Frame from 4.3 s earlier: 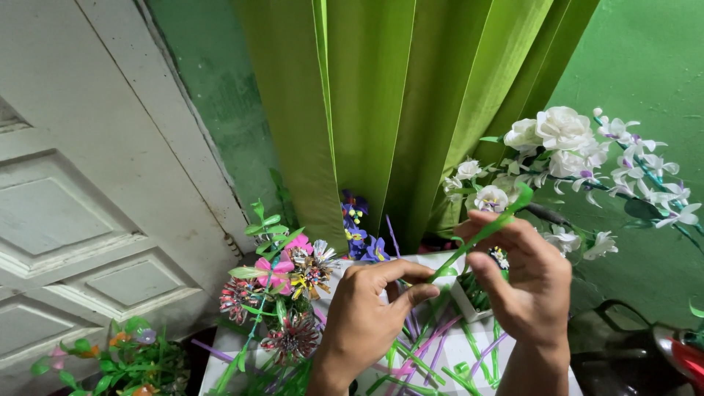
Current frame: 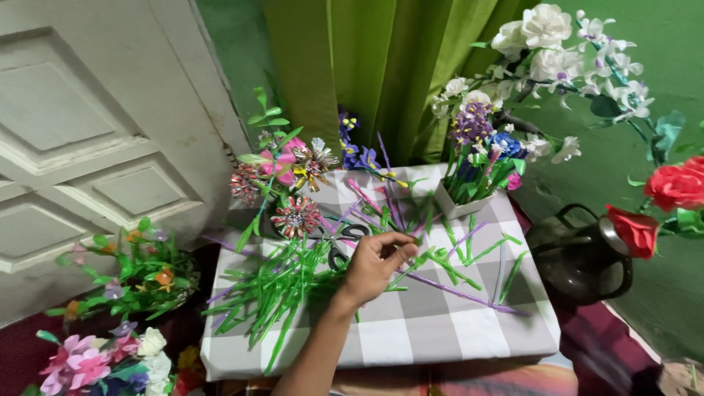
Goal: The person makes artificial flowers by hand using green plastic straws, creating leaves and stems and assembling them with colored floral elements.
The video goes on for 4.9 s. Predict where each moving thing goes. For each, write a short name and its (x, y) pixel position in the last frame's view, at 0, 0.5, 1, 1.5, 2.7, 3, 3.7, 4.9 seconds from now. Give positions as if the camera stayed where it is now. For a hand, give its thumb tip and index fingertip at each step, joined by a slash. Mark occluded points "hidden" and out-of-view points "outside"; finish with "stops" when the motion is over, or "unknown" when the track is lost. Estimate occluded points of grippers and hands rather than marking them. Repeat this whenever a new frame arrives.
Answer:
green plastic straw: (409, 244) (375, 223) (375, 225) (404, 256) (415, 259) (408, 248) (310, 264) (419, 232)
left hand: (417, 250)/(418, 245) (373, 240)/(379, 221) (378, 242)/(378, 229) (390, 261)/(397, 257) (407, 264)/(420, 251) (403, 259)/(404, 244) (306, 271)/(310, 264) (394, 249)/(392, 224)

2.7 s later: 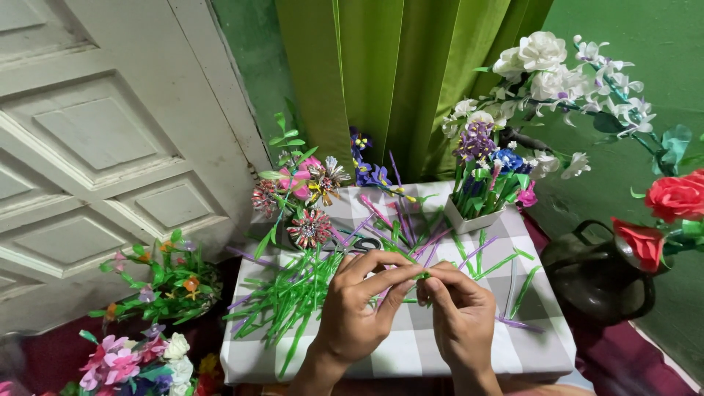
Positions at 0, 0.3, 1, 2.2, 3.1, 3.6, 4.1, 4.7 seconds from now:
green plastic straw: (421, 275) (414, 264) (324, 280) (427, 249) (428, 256) (424, 265) (422, 256) (433, 255)
left hand: (412, 280)/(424, 267) (408, 274)/(409, 260) (319, 287)/(324, 280) (402, 266)/(400, 242) (420, 280)/(423, 267) (422, 282)/(423, 269) (422, 280)/(414, 268) (418, 284)/(421, 277)
right hand: (429, 282)/(422, 273) (419, 292)/(419, 253) (501, 289)/(506, 281) (460, 255)/(456, 244) (441, 256)/(441, 253) (427, 270)/(427, 272) (437, 271)/(445, 247) (430, 268)/(428, 274)

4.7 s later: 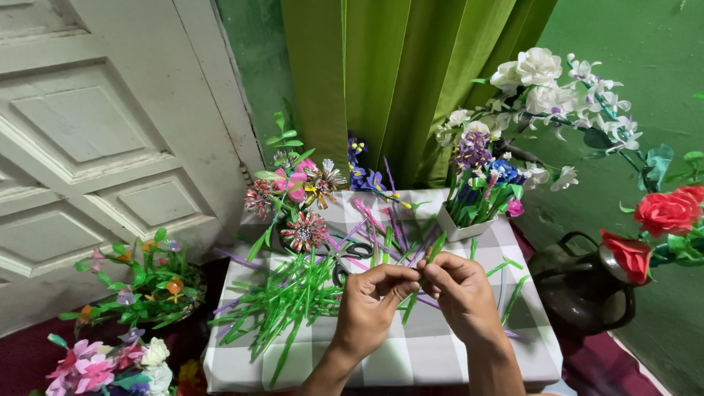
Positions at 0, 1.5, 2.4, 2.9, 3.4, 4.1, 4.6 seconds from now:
thin wire: hidden (420, 267) (420, 287) (412, 286) (410, 287) (412, 290) (416, 298)
left hand: (417, 283)/(420, 276) (419, 300)/(423, 309) (413, 291)/(417, 292) (410, 290)/(415, 294) (405, 288)/(410, 287) (413, 296)/(412, 289) (414, 301)/(414, 298)
right hand: (427, 269)/(425, 274) (436, 254)/(425, 254) (424, 289)/(418, 278) (419, 288)/(419, 287) (415, 290)/(416, 291) (417, 297)/(416, 286) (416, 300)/(424, 296)

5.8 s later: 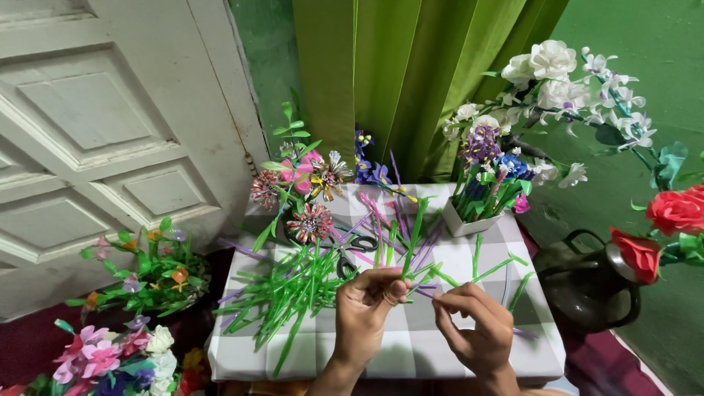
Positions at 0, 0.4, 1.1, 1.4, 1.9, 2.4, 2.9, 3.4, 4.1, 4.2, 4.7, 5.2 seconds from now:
green plastic straw: (414, 239) (423, 240) (407, 275) (438, 260) (437, 250) (438, 252) (379, 272) (380, 272) (381, 272) (381, 275) (395, 268) (417, 245)
thin wire: (422, 293) (416, 285) (410, 285) (408, 283) (415, 291) stops
left hand: (403, 286)/(402, 273) (413, 291)/(412, 286) (406, 291)/(408, 283) (403, 290)/(404, 283) (410, 292)/(410, 284) (410, 298)/(414, 287) (407, 294)/(407, 293) (412, 295)/(411, 294) (411, 296)/(410, 294) (409, 295)/(408, 294) (409, 295)/(407, 287) (409, 294)/(407, 286)
right hand: (435, 301)/(436, 298) (416, 287)/(414, 276) (410, 291)/(416, 285) (410, 289)/(422, 295) (418, 295)/(416, 286) (412, 304)/(417, 297) (414, 298)/(415, 292) (417, 304)/(422, 297) (415, 308)/(420, 299) (419, 300)/(415, 296) (421, 297)/(419, 296) (411, 310)/(425, 289)

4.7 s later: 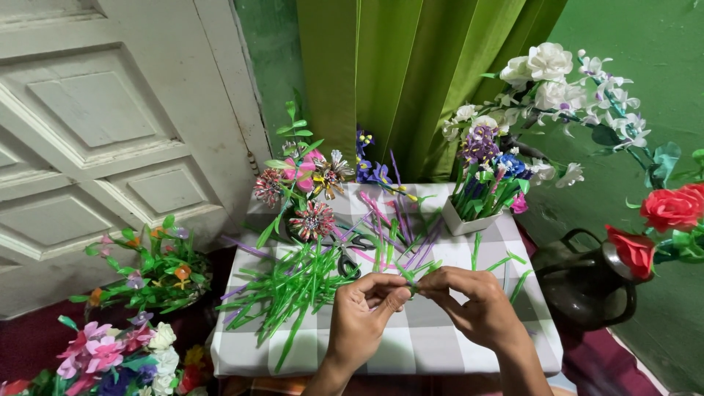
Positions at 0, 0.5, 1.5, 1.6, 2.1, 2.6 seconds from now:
green plastic straw: (396, 265) (418, 243) (424, 241) (423, 270) (443, 257) (427, 246)
thin wire: (415, 288) (414, 290) (408, 284) (408, 285) (417, 279) (413, 254)
right hand: (422, 294)/(420, 293) (412, 307)/(426, 286) (410, 288)/(413, 290) (410, 289)/(416, 296) (429, 272)/(419, 269) (424, 248)/(413, 267)

